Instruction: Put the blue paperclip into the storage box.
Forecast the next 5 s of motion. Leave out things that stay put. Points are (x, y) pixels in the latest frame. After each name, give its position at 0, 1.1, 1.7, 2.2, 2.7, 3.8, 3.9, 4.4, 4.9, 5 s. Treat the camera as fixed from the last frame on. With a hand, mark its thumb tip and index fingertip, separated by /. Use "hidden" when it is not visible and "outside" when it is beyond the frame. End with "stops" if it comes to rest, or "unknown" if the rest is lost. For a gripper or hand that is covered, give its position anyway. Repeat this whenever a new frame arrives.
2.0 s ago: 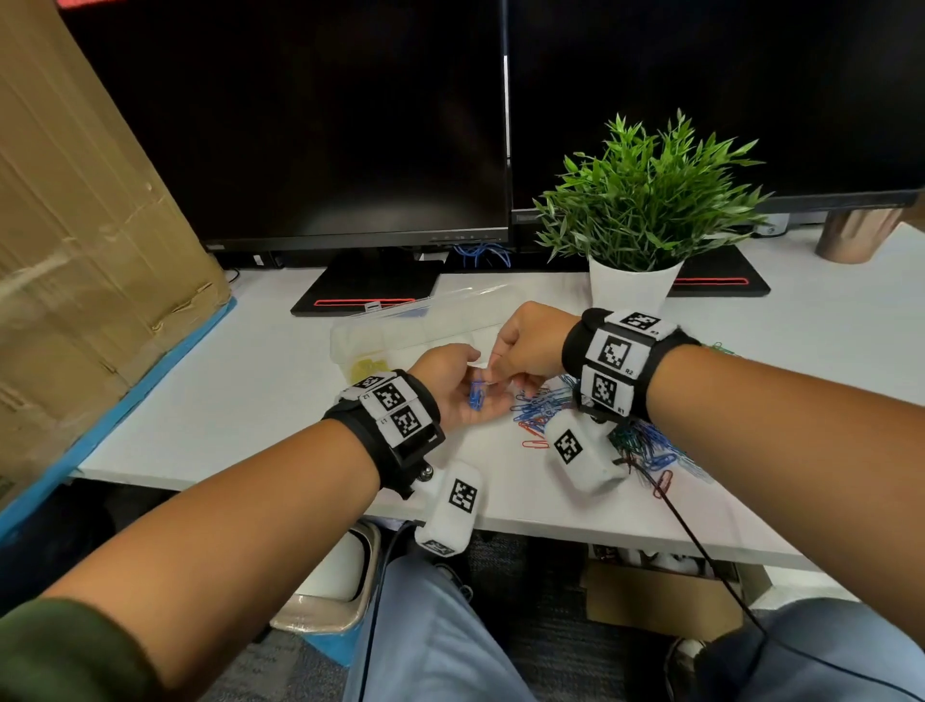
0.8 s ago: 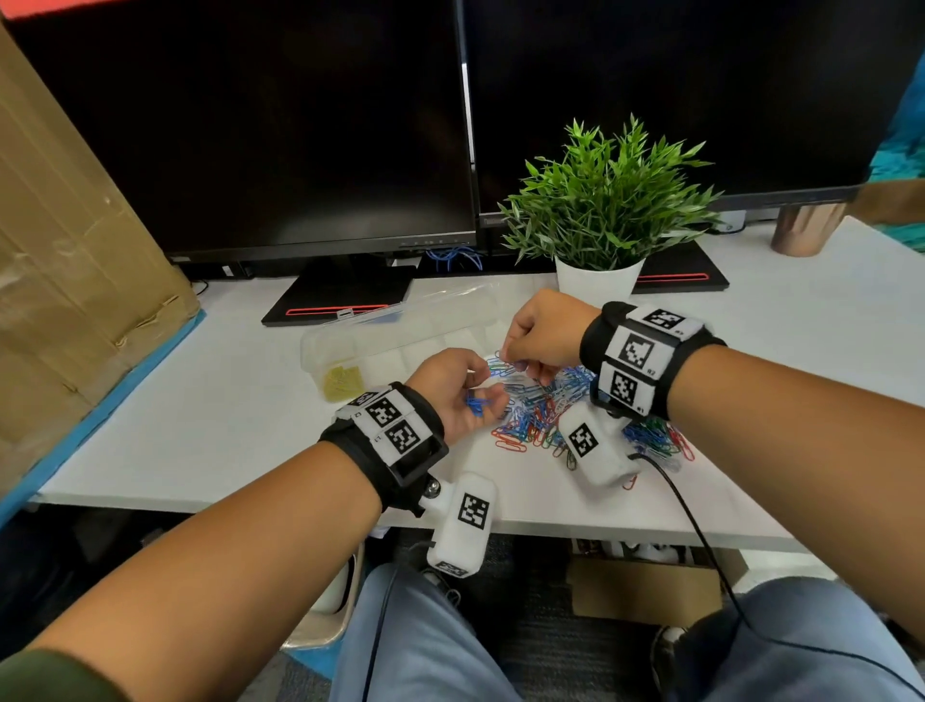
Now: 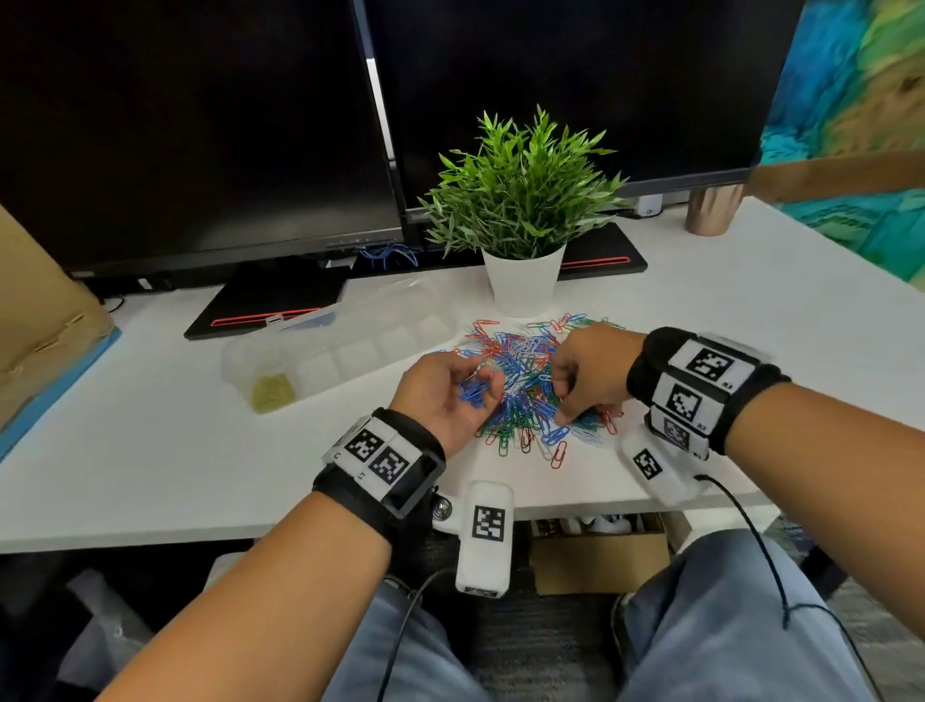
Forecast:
bunch of blue paperclips: (471, 392) (501, 401) (471, 403) (494, 402) (482, 408) (481, 406) (474, 407) (496, 407) (485, 411) (484, 411)
left hand: (479, 368)/(482, 358) (503, 372)/(515, 366) (470, 363)/(475, 358) (490, 372)/(507, 362) (500, 381)/(504, 366) (493, 393)/(509, 372) (485, 391)/(498, 371) (495, 370)/(522, 367) (481, 371)/(505, 372) (480, 372)/(505, 373)
right hand: (551, 420)/(565, 401) (517, 366)/(526, 379) (539, 398)/(547, 389) (509, 369)/(506, 370) (540, 408)/(553, 401) (510, 368)/(525, 374) (521, 362)/(532, 373) (512, 381)/(508, 382) (555, 434)/(554, 425) (554, 430)/(558, 426)

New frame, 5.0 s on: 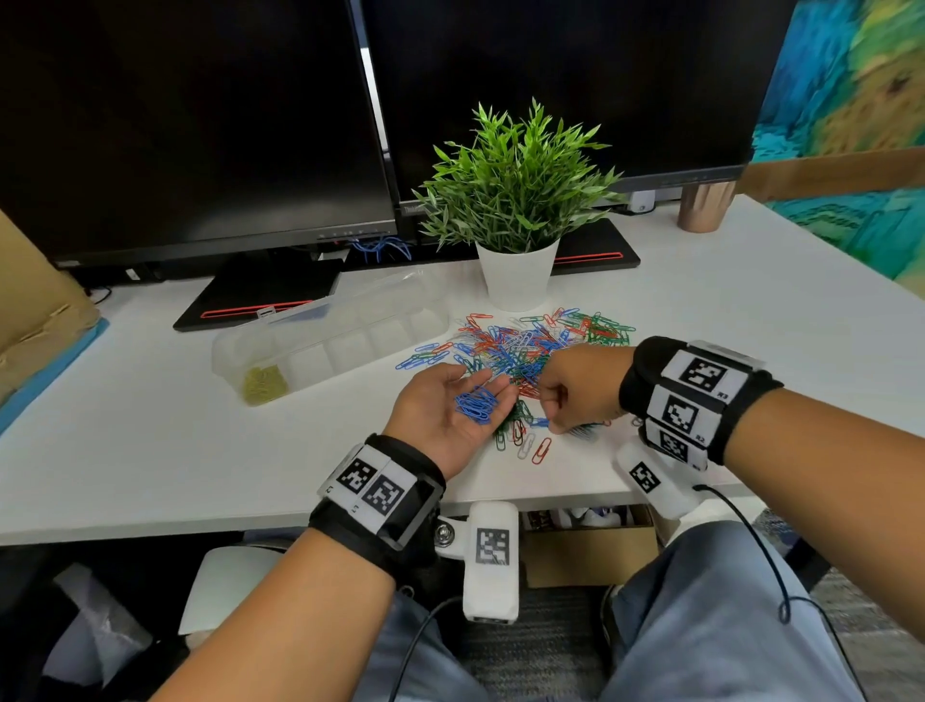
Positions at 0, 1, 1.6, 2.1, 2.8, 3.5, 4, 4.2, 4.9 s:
bunch of blue paperclips: (477, 404) (490, 397) (491, 408) (511, 402) (503, 395) (516, 397) (503, 401) (503, 398) (524, 389)
left hand: (474, 365)/(498, 366) (490, 364)/(510, 360) (504, 384)/(515, 373) (529, 373)/(538, 365) (511, 369)/(525, 364) (525, 362)/(538, 367) (515, 372)/(531, 368) (516, 370)/(532, 365) (538, 365)/(547, 356)
right hand: (546, 422)/(550, 419) (541, 370)/(540, 377) (583, 390)/(583, 400) (549, 360)/(544, 368) (580, 408)/(587, 402) (554, 350)/(547, 356) (606, 382)/(604, 377) (604, 376)/(609, 379) (575, 341)/(575, 353)

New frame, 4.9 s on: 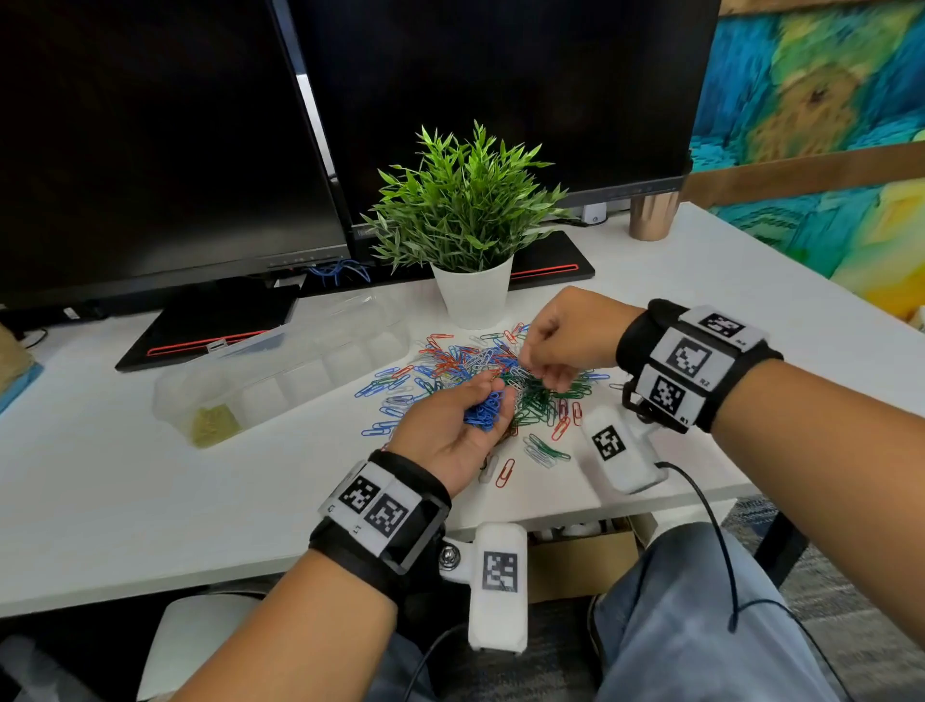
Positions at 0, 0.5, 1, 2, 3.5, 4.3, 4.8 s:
bunch of blue paperclips: (483, 411) (472, 418) (434, 410) (449, 400) (433, 399) (412, 407) (410, 410)
left hand: (495, 386)/(504, 376) (483, 394)/(494, 382) (446, 383)/(455, 372) (459, 369)/(467, 365) (423, 358)/(436, 360) (410, 380)/(415, 369) (409, 384)/(418, 376)
right hand: (531, 359)/(532, 370) (565, 395)/(573, 385) (521, 342)/(511, 351) (471, 352)/(477, 360) (445, 350)/(450, 358) (486, 339)/(489, 349) (497, 338)/(514, 344)

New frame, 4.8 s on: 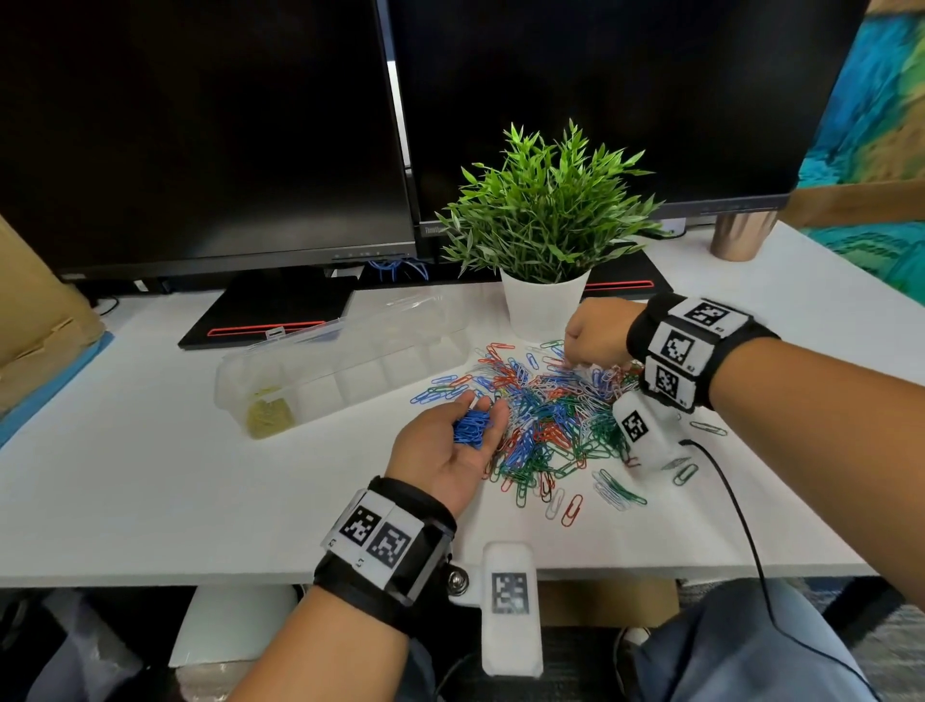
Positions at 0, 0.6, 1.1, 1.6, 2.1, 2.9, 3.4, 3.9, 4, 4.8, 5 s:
bunch of blue paperclips: (471, 427) (466, 430) (484, 430) (475, 430) (447, 441) (460, 442) (495, 445) (491, 438) (490, 436) (473, 436) (473, 439)
left hand: (474, 400)/(483, 391) (472, 404)/(482, 396) (493, 399)/(497, 392) (474, 393)/(486, 390) (450, 413)/(457, 400) (463, 414)/(469, 406) (509, 412)/(515, 406) (497, 405)/(502, 403) (494, 405)/(497, 401) (488, 407)/(489, 396) (488, 411)/(490, 399)
right hand: (568, 358)/(586, 365) (552, 373)/(556, 377) (537, 374)/(537, 379) (500, 392)/(498, 398) (507, 452)/(517, 430) (542, 402)/(547, 406) (518, 399)/(516, 409) (520, 390)/(513, 407) (516, 387)/(513, 407) (557, 412)/(558, 413) (558, 413)/(573, 414)

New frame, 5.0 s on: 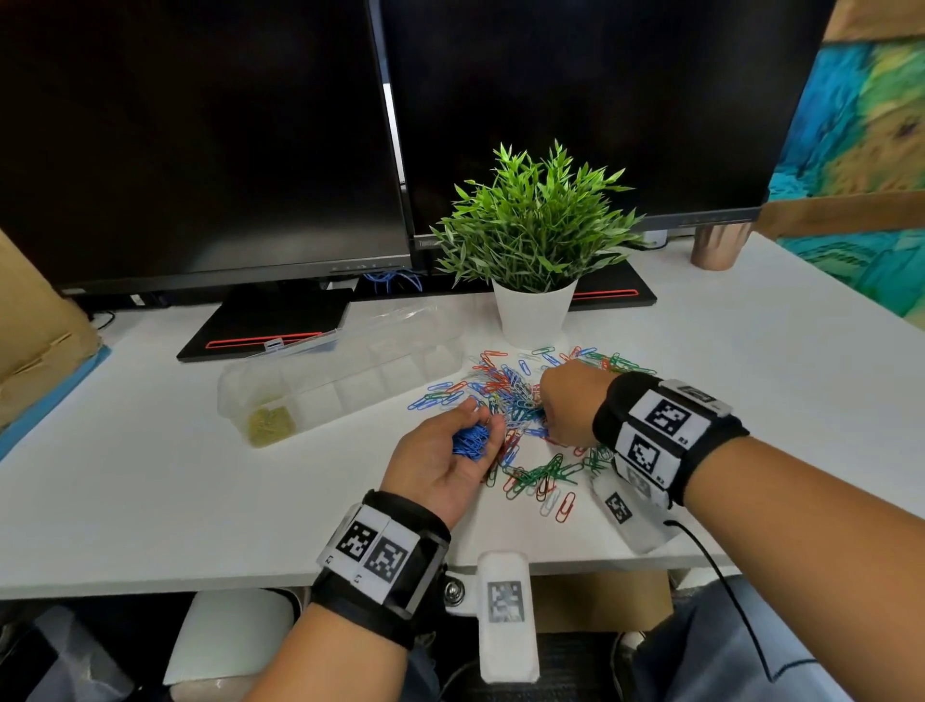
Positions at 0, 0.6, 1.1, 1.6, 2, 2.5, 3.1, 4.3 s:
bunch of blue paperclips: (470, 441) (484, 441) (496, 442) (471, 430) (446, 429) (440, 435) (453, 441) (404, 433)
left hand: (484, 414)/(486, 403) (497, 418)/(503, 407) (511, 408)/(517, 402) (482, 399)/(488, 395) (464, 393)/(471, 395) (456, 408)/(465, 407) (476, 413)/(479, 410) (418, 406)/(423, 407)
right hand: (550, 416)/(564, 416) (539, 391)/(553, 403) (520, 399)/(515, 405) (566, 423)/(582, 417) (571, 404)/(588, 412) (544, 405)/(554, 407) (532, 397)/(547, 406) (465, 459)/(482, 450)

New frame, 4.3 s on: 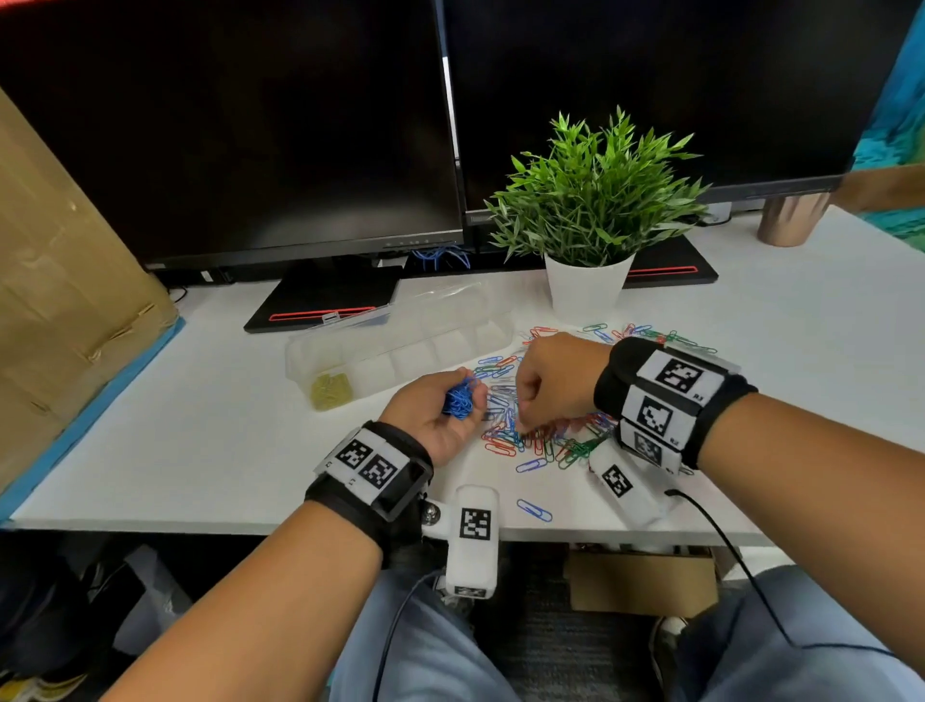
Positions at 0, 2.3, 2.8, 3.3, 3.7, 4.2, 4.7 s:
bunch of blue paperclips: (458, 401) hidden (365, 370) stops

